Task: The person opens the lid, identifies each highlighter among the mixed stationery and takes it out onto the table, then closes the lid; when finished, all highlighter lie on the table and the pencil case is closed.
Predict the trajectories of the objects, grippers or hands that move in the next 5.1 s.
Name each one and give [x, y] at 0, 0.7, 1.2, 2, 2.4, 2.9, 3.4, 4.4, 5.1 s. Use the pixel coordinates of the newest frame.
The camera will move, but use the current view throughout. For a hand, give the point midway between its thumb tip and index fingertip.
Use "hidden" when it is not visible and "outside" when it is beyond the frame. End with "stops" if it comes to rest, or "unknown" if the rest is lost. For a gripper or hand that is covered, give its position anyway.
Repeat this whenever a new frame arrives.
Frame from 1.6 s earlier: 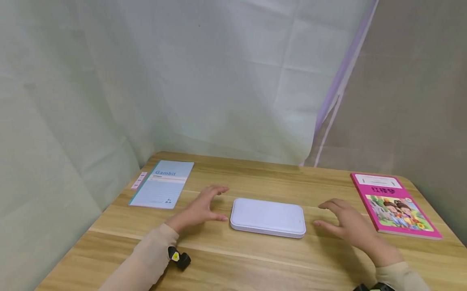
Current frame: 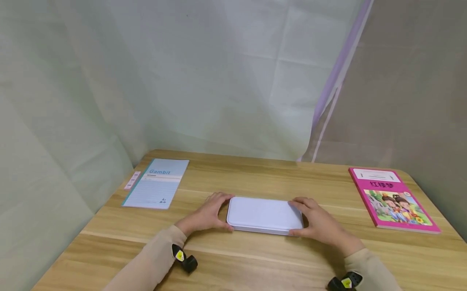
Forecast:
pale lavender hinged pencil case: [265, 215] [264, 215] [265, 215] [263, 215] [265, 216] [266, 216] [267, 216] [267, 210] [267, 206]
right hand: [281, 218] [279, 219] [280, 218] [277, 216] [278, 214] [281, 212] [285, 205] [290, 188] [289, 178]

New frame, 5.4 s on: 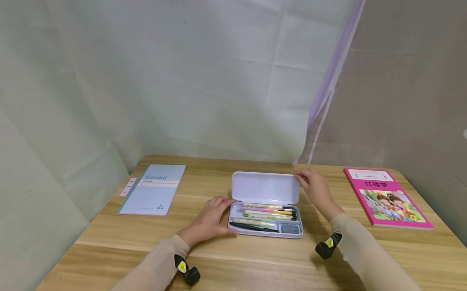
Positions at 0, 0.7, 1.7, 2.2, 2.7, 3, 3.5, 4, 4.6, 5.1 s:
right hand: [288, 176] [286, 176] [283, 178] [283, 177] [294, 179] [292, 191] [284, 212] [280, 218] [276, 220] [277, 220]

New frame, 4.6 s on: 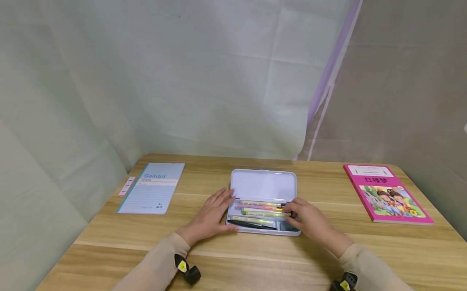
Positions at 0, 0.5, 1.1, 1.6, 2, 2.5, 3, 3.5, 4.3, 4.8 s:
yellow patterned highlighter: [264, 211] [264, 210] [265, 211] [266, 211] [271, 209] [284, 207] [304, 204] [318, 206] [322, 210] [321, 210]
right hand: [276, 217] [277, 217] [279, 217] [279, 218] [282, 216] [295, 212] [314, 209] [328, 209] stops

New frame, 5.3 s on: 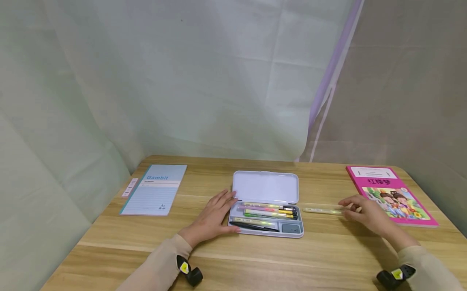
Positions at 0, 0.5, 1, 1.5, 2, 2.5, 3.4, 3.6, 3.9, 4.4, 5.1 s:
right hand: [334, 209] [330, 200] [320, 200] [303, 209] [286, 214] [277, 217] [274, 219] [274, 220] [274, 219] [276, 219] [286, 215]

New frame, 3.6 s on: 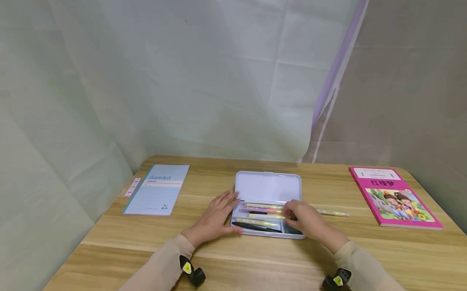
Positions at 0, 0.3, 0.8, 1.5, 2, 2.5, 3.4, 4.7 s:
white and yellow highlighter: [269, 216] [269, 216] [270, 216] [279, 212] [289, 213] [306, 214] [327, 217] [331, 219]
right hand: [277, 220] [277, 220] [278, 219] [289, 215] [299, 217] [315, 218] [338, 222] [342, 223]

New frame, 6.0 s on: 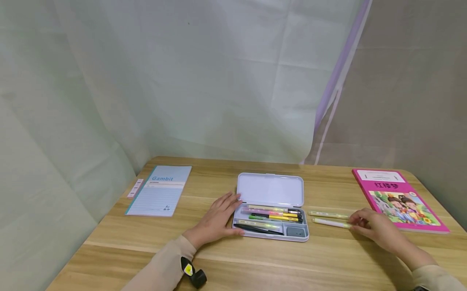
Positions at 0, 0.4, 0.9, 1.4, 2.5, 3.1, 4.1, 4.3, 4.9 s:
right hand: [344, 226] [344, 223] [343, 211] [335, 204] [303, 208] [285, 215] [271, 217] stops

